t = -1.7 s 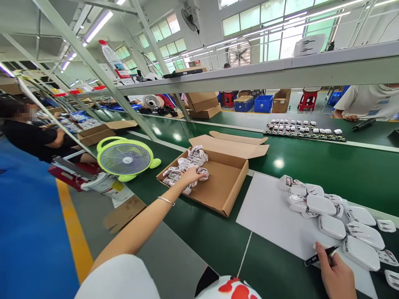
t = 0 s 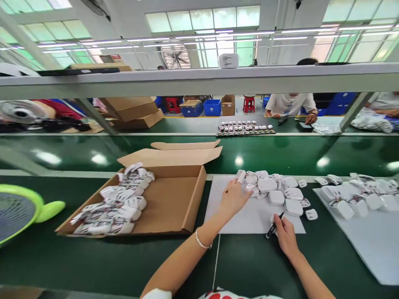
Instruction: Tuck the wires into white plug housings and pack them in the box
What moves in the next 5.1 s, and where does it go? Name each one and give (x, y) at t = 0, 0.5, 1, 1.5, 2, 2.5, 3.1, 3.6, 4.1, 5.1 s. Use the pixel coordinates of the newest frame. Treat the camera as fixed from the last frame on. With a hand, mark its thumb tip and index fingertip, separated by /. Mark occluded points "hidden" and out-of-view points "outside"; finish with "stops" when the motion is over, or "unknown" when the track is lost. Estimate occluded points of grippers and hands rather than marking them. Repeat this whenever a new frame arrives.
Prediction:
black tweezers: (275, 226) (275, 226) (275, 225) (274, 223) (272, 225) (257, 210) (254, 209) (255, 228) (255, 219) (256, 221)
white plug housing with wires: (250, 191) (250, 191) (252, 196) (239, 202) (238, 213) (237, 219) (237, 217) (235, 218) (235, 218) (238, 214)
white plug housing with wires: hidden hidden (259, 190) (248, 191) stops
left hand: (250, 192)/(242, 180) (247, 201)/(246, 192) (253, 204)/(252, 195) (243, 200)/(238, 195) (243, 228)/(240, 204) (243, 227)/(235, 215) (243, 227)/(234, 216) (243, 230)/(233, 215) (242, 226)/(235, 218) (245, 222)/(241, 216)
right hand: (275, 215)/(279, 229) (274, 214)/(276, 227) (273, 214)/(275, 226) (273, 214)/(274, 226) (273, 215)/(271, 226) (246, 213)/(246, 212) (241, 219)/(242, 216) (243, 220)/(242, 224) (239, 221)/(240, 215) (242, 216)/(240, 217)

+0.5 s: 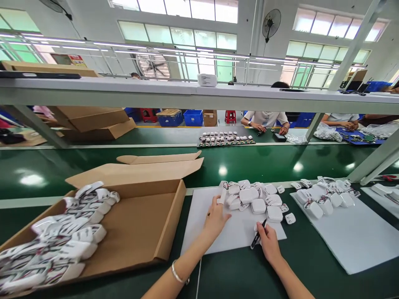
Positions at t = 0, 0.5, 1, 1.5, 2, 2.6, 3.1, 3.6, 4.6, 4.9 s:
black tweezers: (259, 234) (259, 233) (258, 231) (256, 234) (240, 220) (238, 219) (240, 240) (239, 230) stops
white plug housing with wires: (233, 203) (236, 206) (222, 214) (221, 226) (221, 233) (220, 231) (218, 233) (218, 232) (221, 227) (221, 226)
white plug housing with wires: hidden (243, 199) (231, 201) stops
left hand: (232, 212)/(230, 202) (237, 215)/(236, 206) (227, 211)/(221, 207) (227, 242)/(223, 217) (228, 241)/(219, 229) (228, 241)/(217, 231) (227, 244)/(216, 229) (226, 240)/(219, 232) (229, 235)/(225, 229) (231, 234)/(227, 229)
right hand: (257, 222)/(260, 235) (257, 222)/(259, 234) (257, 222)/(259, 235) (256, 223)/(256, 235) (230, 225)/(231, 224) (224, 232)/(226, 229) (227, 233)/(226, 237) (223, 235)/(225, 228) (226, 229)/(224, 231) (226, 231)/(223, 231)

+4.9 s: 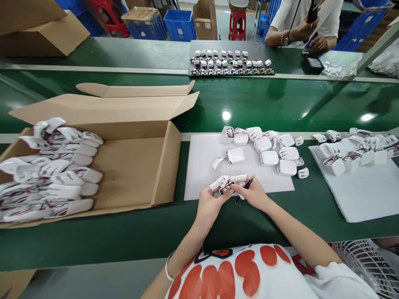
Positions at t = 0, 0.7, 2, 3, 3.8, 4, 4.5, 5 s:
black tweezers: (246, 186) (251, 170) (253, 196) (249, 182) (245, 187) (245, 190) (248, 185) (243, 190)
right hand: (230, 186)/(227, 183) (253, 169)/(251, 167) (247, 195)/(241, 190) (246, 180)/(240, 182) (242, 188)/(236, 187) (241, 189)/(236, 188) (247, 182)/(241, 183) (242, 186)/(236, 184)

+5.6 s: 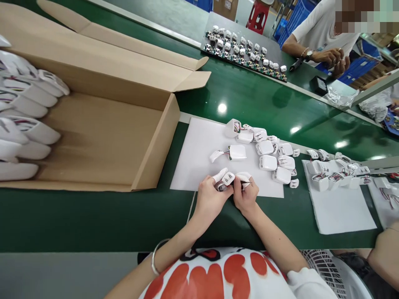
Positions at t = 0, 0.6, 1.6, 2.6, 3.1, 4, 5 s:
black tweezers: (242, 183) (245, 180) (260, 191) (248, 182) (247, 187) (247, 185) (246, 182)
right hand: (239, 181)/(234, 180) (241, 177)/(235, 182) (258, 185)/(249, 186) (249, 175)/(244, 185) (249, 181)/(243, 183) (247, 177)/(241, 183) (248, 179)/(238, 186)

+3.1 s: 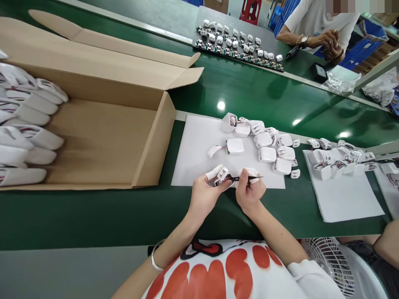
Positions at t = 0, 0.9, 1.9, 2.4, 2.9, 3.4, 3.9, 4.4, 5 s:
black tweezers: (244, 178) (244, 176) (243, 173) (244, 177) (244, 176) (240, 178) (272, 194) (245, 183) (239, 184)
right hand: (246, 172)/(240, 175) (243, 168)/(238, 174) (244, 170)/(236, 177) (241, 173)/(236, 175) (245, 171)/(240, 174) (238, 172)/(232, 175) (277, 194)/(264, 193) (251, 176)/(243, 177) (243, 182)/(235, 178)

